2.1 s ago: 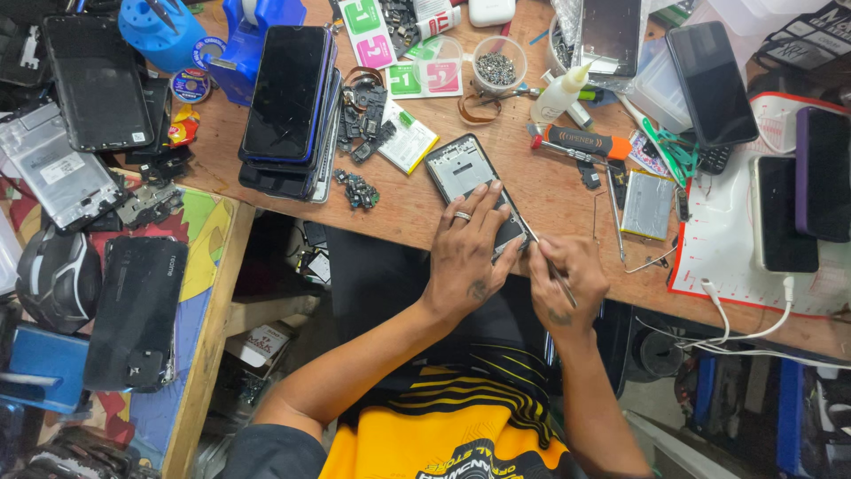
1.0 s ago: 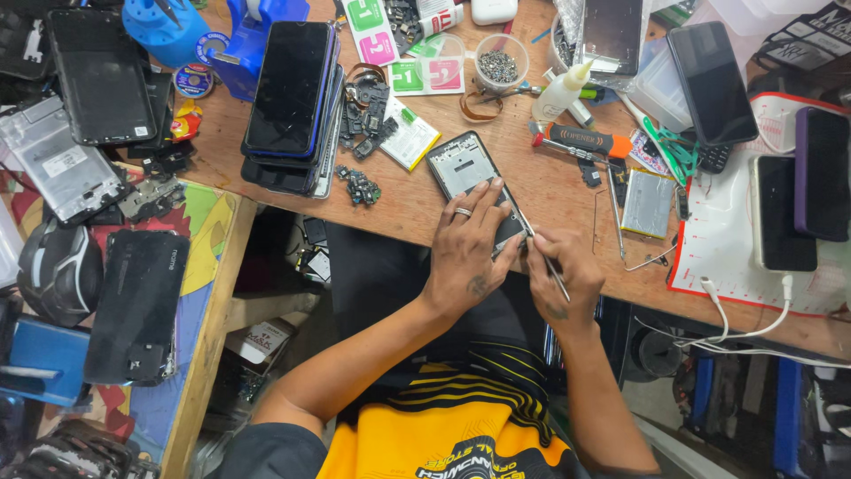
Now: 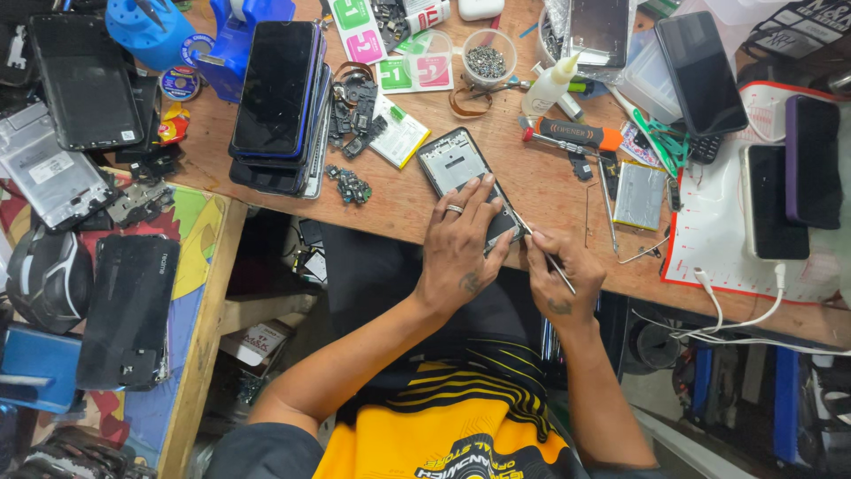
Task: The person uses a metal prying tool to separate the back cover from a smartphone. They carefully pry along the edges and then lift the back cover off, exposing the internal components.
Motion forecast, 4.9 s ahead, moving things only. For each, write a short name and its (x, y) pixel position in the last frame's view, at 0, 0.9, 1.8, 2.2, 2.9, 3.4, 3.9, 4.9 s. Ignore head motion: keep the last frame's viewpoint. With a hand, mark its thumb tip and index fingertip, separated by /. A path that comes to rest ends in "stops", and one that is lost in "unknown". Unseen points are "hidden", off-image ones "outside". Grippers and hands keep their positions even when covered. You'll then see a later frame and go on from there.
metal tweezers used for prying: (547, 255) (546, 245) (575, 240) (582, 234) (548, 263) (543, 256) (546, 252) (538, 255)
left hand: (508, 234)/(496, 201) (508, 236)/(497, 204) (520, 222)/(520, 208) (500, 284)/(463, 293) (504, 224)/(489, 185) stops
right hand: (530, 238)/(536, 234) (527, 227)/(533, 221) (558, 231)/(560, 225) (569, 222)/(569, 212) (533, 241)/(534, 231) (529, 232)/(531, 222) (527, 227)/(527, 214) (529, 248)/(528, 237)

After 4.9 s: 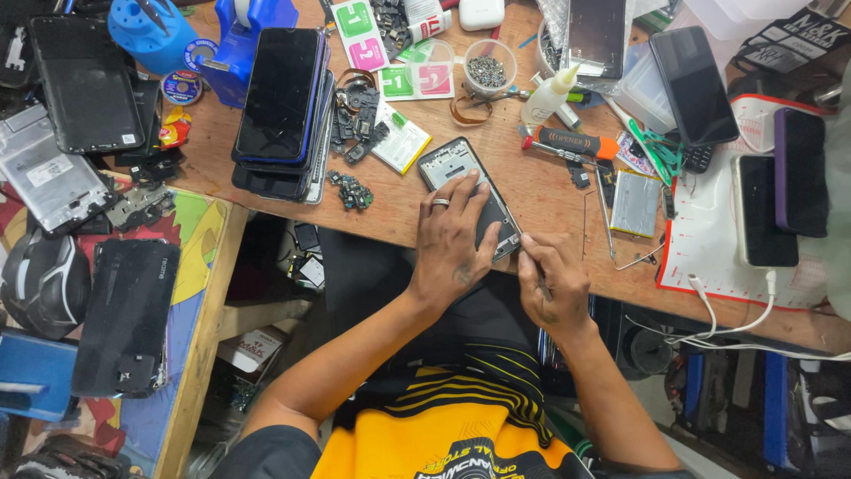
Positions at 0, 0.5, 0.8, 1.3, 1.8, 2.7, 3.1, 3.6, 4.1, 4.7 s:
metal tweezers used for prying: (535, 258) (534, 248) (536, 247) (535, 239) (534, 247) (515, 222) (522, 232) (521, 233) (504, 210) (518, 227)
right hand: (526, 251)/(525, 241) (531, 254)/(535, 241) (538, 261)/(535, 239) (535, 254)/(537, 226) (535, 261)/(529, 232) (516, 230)/(513, 207) (523, 245)/(520, 221) (520, 244)/(519, 219) (505, 221)/(503, 198) (517, 237)/(516, 212)

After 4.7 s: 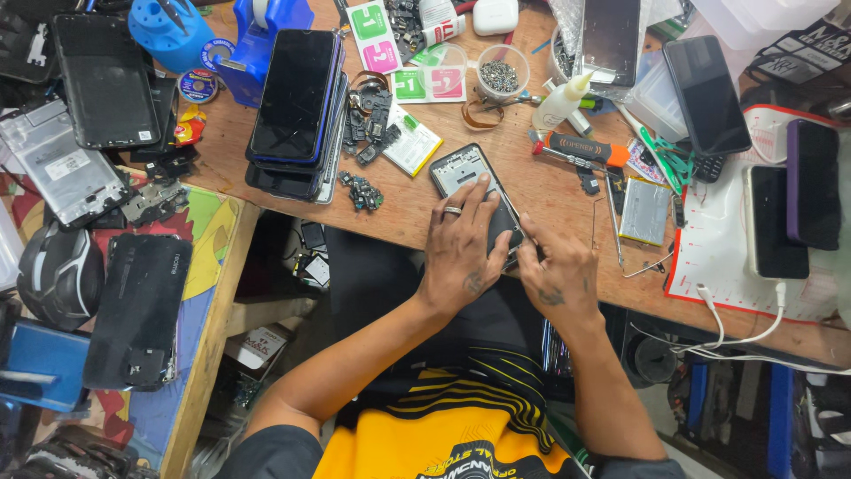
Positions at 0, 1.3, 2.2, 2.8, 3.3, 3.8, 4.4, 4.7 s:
metal tweezers used for prying: (527, 232) (530, 237) (532, 241) (521, 217) (516, 219) (519, 175) (516, 193) (518, 188)
left hand: (505, 237)/(494, 195) (506, 240)/(496, 197) (505, 240)/(495, 198) (506, 237)/(495, 195) (503, 240)/(495, 197) (501, 239)/(496, 211) (501, 236)/(491, 217) (498, 237)/(490, 217)
right hand: (526, 242)/(525, 217) (527, 249)/(529, 223) (534, 250)/(533, 225) (525, 232)/(520, 212) (518, 228)/(516, 202) (507, 191)/(517, 187) (507, 195)/(519, 199) (513, 185)/(522, 191)

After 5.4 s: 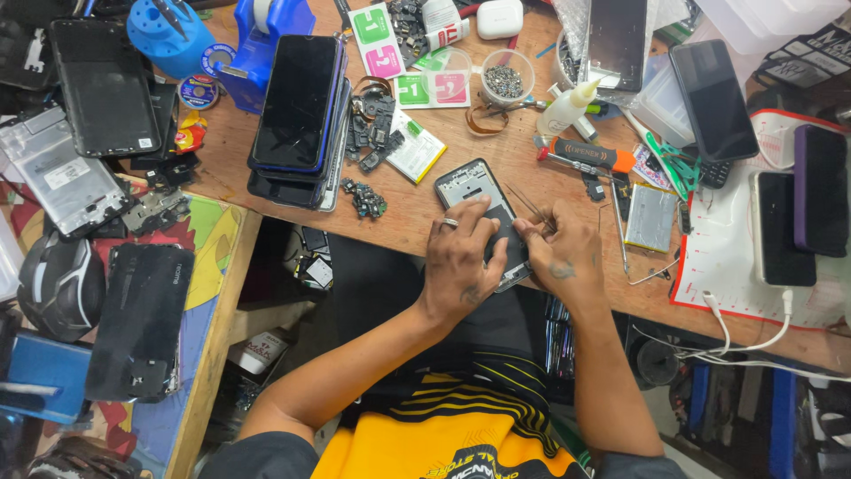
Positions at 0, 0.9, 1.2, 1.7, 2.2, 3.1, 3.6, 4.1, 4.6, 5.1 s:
metal tweezers used for prying: (535, 210) (534, 217) (515, 183) (517, 192) (549, 249) (538, 255) (538, 255) (527, 238) (510, 209) (509, 206)
left hand: (502, 245)/(495, 228) (499, 245)/(493, 230) (499, 245)/(494, 229) (497, 249)/(492, 235) (503, 250)/(498, 209) stops
right hand: (518, 223)/(535, 226) (517, 224)/(536, 226) (500, 184)/(518, 186) (512, 195)/(513, 187) (547, 257)/(545, 229) (535, 266)/(531, 234) (536, 263)/(533, 236) (529, 249)/(525, 227) (514, 213)/(506, 197) (511, 212)/(506, 190)

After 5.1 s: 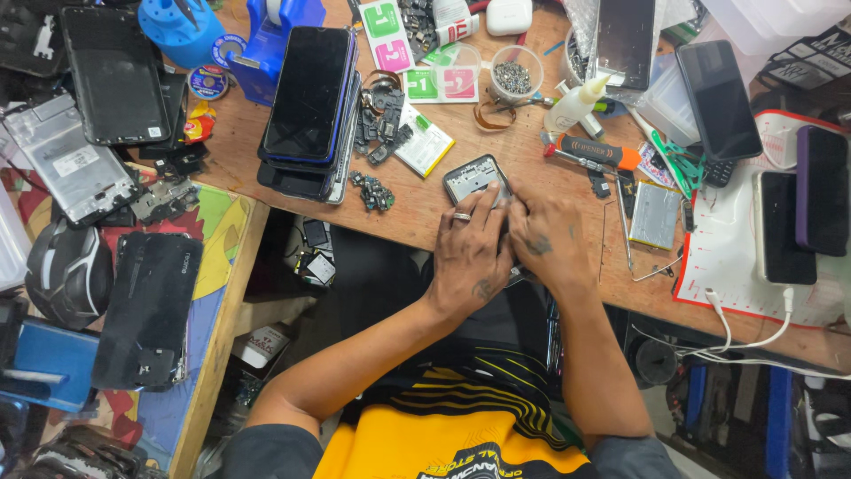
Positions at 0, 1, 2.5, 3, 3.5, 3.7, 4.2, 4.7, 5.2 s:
black and silver smartphone frame: (492, 220) (493, 221) (493, 219) (496, 220) (496, 220) (496, 220) (487, 215) (499, 217) (529, 193)
metal tweezers used for prying: (515, 197) (518, 185) (518, 156) (530, 178) (532, 196) (578, 227) (564, 250) (543, 222) (565, 222)
left hand: (509, 242)/(501, 199) (508, 241)/(504, 203) (508, 239)/(502, 198) (506, 239)/(502, 199) (506, 239)/(504, 201) (505, 240)/(503, 201) (481, 223)/(493, 203) (487, 250)/(466, 198) (480, 233)/(481, 195)
right hand: (517, 203)/(512, 181) (518, 188)/(512, 168) (497, 156)/(512, 155) (512, 185)/(514, 177) (519, 202)/(522, 189) (557, 223)/(562, 227) (548, 242)/(564, 249) (518, 225)/(532, 196) (542, 214)/(552, 200)

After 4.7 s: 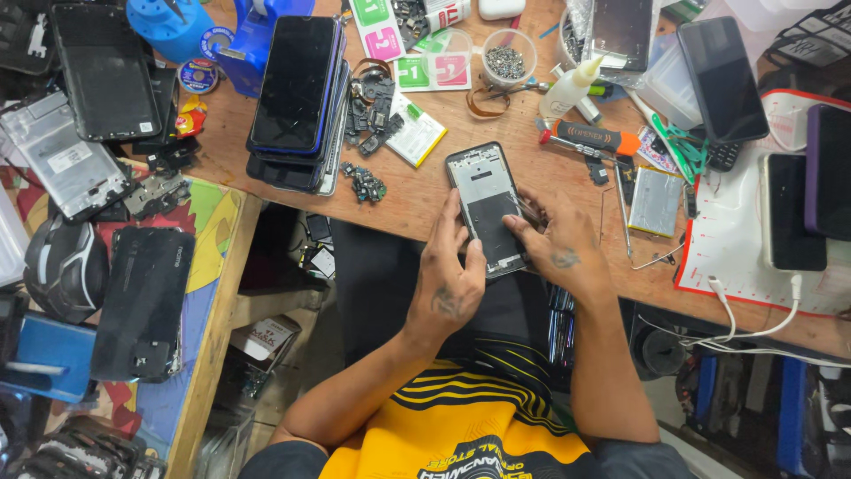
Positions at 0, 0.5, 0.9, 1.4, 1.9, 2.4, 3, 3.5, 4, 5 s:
black and silver smartphone frame: (488, 209) (516, 184) (514, 184) (411, 131) (412, 153) (407, 155) (406, 155) (459, 174) (487, 168) (492, 165)
metal tweezers used for prying: (533, 213) (554, 212) (529, 248) (503, 287) (486, 334) (487, 296) (543, 244) (556, 168) (573, 177) (573, 177)
left hand: (475, 243)/(453, 191) (468, 225)/(469, 187) (491, 216)/(486, 187) (391, 165)/(394, 151) (387, 173)/(389, 157) (383, 176)/(385, 160) (383, 177)/(386, 162) (440, 185)/(444, 165) (476, 192)/(478, 173) (454, 162)/(466, 153)
right hand: (508, 217)/(523, 187) (530, 205)/(540, 190) (547, 187)/(537, 177) (503, 264)/(512, 222) (485, 285)/(466, 251) (467, 292)/(433, 280) (500, 247)/(484, 219) (550, 171)/(549, 142) (486, 237)/(510, 158) (483, 241)/(515, 154)

